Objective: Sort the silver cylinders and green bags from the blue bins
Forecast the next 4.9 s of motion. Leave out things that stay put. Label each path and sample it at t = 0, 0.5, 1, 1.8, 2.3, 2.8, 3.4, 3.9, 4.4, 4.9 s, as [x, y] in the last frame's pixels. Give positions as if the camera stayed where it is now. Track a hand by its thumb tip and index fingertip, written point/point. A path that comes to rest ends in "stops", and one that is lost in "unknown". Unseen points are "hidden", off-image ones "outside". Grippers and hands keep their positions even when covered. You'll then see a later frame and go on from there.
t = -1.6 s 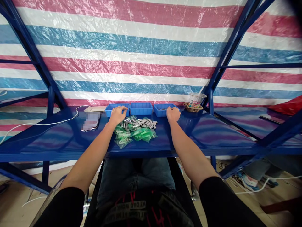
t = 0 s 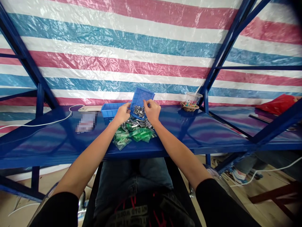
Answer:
blue plastic bin: [142, 103] [139, 106] [139, 105] [139, 105] [140, 104] [140, 102] [139, 103] [150, 97] [157, 102] [163, 107]
bunch of silver cylinders: [139, 112] [137, 116] [137, 116] [137, 122] stops
left hand: [129, 111]/[134, 104] [128, 114]/[130, 109] [128, 114]/[130, 109] [129, 115]/[128, 112] [129, 114]/[129, 111] [129, 113]/[128, 110] [129, 114]/[127, 111] [127, 108]/[127, 105] [122, 113]/[122, 110] [124, 109]/[124, 107]
right hand: [145, 100]/[146, 107] [143, 102]/[144, 98] [146, 103]/[150, 94] [146, 103]/[149, 94] [147, 102]/[151, 94] [147, 102]/[151, 94] [148, 101]/[150, 94] [165, 98]/[165, 97] unknown

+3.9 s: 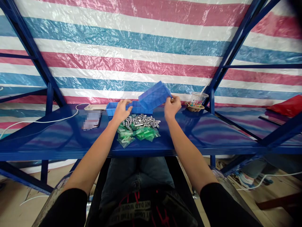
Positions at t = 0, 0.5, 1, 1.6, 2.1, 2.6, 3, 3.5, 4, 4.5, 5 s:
blue plastic bin: [155, 96] [161, 102] [167, 107] [173, 110] stops
left hand: [131, 108]/[131, 105] [127, 112]/[126, 109] [128, 108]/[128, 106] [130, 110]/[131, 105] [132, 111]/[133, 107] [135, 113]/[136, 109] [137, 120]/[139, 115] [150, 145]/[151, 131] [142, 142]/[145, 138] [144, 144]/[145, 143] [146, 145]/[146, 142]

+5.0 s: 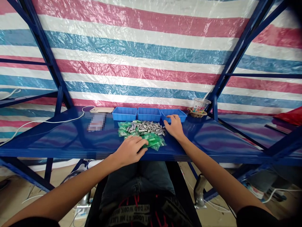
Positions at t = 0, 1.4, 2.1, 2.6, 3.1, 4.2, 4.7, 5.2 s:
left hand: [147, 148]/[147, 145] [123, 115]/[123, 116] [126, 117]/[129, 119] [134, 125]/[135, 129] [145, 153]/[149, 156] [141, 146]/[140, 134] [144, 145]/[144, 142] [142, 148]/[150, 148]
right hand: [164, 120]/[165, 116] [164, 123]/[167, 115] [160, 130]/[157, 131] [154, 139]/[151, 137] [164, 130]/[161, 130] [153, 146]/[152, 147] [158, 148]/[150, 143] [159, 144]/[153, 142]

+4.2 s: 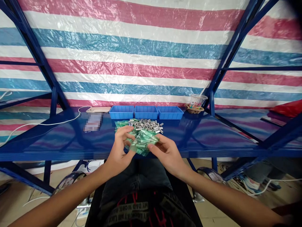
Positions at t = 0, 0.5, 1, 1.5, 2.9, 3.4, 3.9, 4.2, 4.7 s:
small green bag: [143, 141] [140, 137] [143, 139] [129, 111] hidden hidden hidden hidden hidden
small green bag: hidden hidden hidden hidden [142, 138] [132, 152] [139, 144] [143, 145] [144, 143]
left hand: [137, 145]/[135, 134] [139, 144]/[140, 141] [138, 147]/[146, 146] [129, 114]/[128, 117] [136, 146]/[138, 145] [127, 135]/[141, 145] [134, 145]/[134, 135] [138, 150]/[137, 146] [136, 147]/[133, 143]
right hand: [148, 145]/[147, 146] [154, 146]/[145, 141] [154, 142]/[148, 141] [154, 145]/[148, 138] [151, 140]/[146, 129] [146, 165]/[134, 161] [146, 152]/[144, 135] [146, 148]/[147, 152] [158, 139]/[162, 147]

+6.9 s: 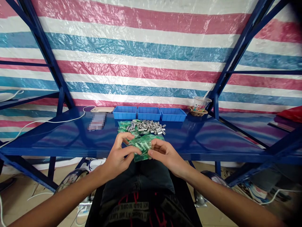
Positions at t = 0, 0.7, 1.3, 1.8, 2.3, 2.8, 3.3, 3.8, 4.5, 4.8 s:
small green bag: [142, 148] [143, 157] [142, 158] [125, 109] hidden hidden hidden hidden hidden hidden
left hand: [131, 148]/[140, 154] [142, 149]/[140, 156] [140, 152]/[137, 154] [123, 100]/[119, 100] [152, 151]/[149, 143] [148, 148]/[148, 143] [146, 147]/[148, 144] [146, 147]/[148, 145] [146, 147]/[150, 143] [146, 140]/[147, 131]
right hand: [147, 151]/[151, 151] [149, 164]/[143, 160] [150, 159]/[148, 164] [150, 151]/[154, 157] [152, 143]/[157, 147] [149, 147]/[152, 144] [149, 144]/[153, 143] [150, 144]/[152, 142] [151, 143]/[152, 141] [159, 133]/[157, 134]

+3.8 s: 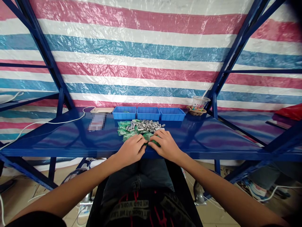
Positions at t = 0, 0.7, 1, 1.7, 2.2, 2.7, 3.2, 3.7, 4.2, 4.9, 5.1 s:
small green bag: hidden [147, 139] [149, 138] [143, 140] [143, 151] [143, 155] [144, 162] [146, 165] [148, 168] [151, 142] [150, 145]
left hand: [145, 146]/[147, 145] [145, 146]/[149, 142] [145, 139]/[146, 130] [149, 146]/[143, 130] [147, 143]/[146, 143] [144, 146]/[143, 148] [146, 148]/[147, 152] [147, 152]/[146, 158] [148, 160]/[151, 163] [141, 138]/[147, 145] [145, 142]/[147, 147]
right hand: [149, 143]/[151, 142] [150, 143]/[151, 141] [158, 133]/[156, 133] [156, 139]/[153, 139] [150, 147]/[147, 147] [148, 147]/[148, 149] [147, 151]/[150, 153] [148, 146]/[151, 161] [149, 145]/[147, 162] [158, 142]/[157, 143] [157, 143]/[154, 148]

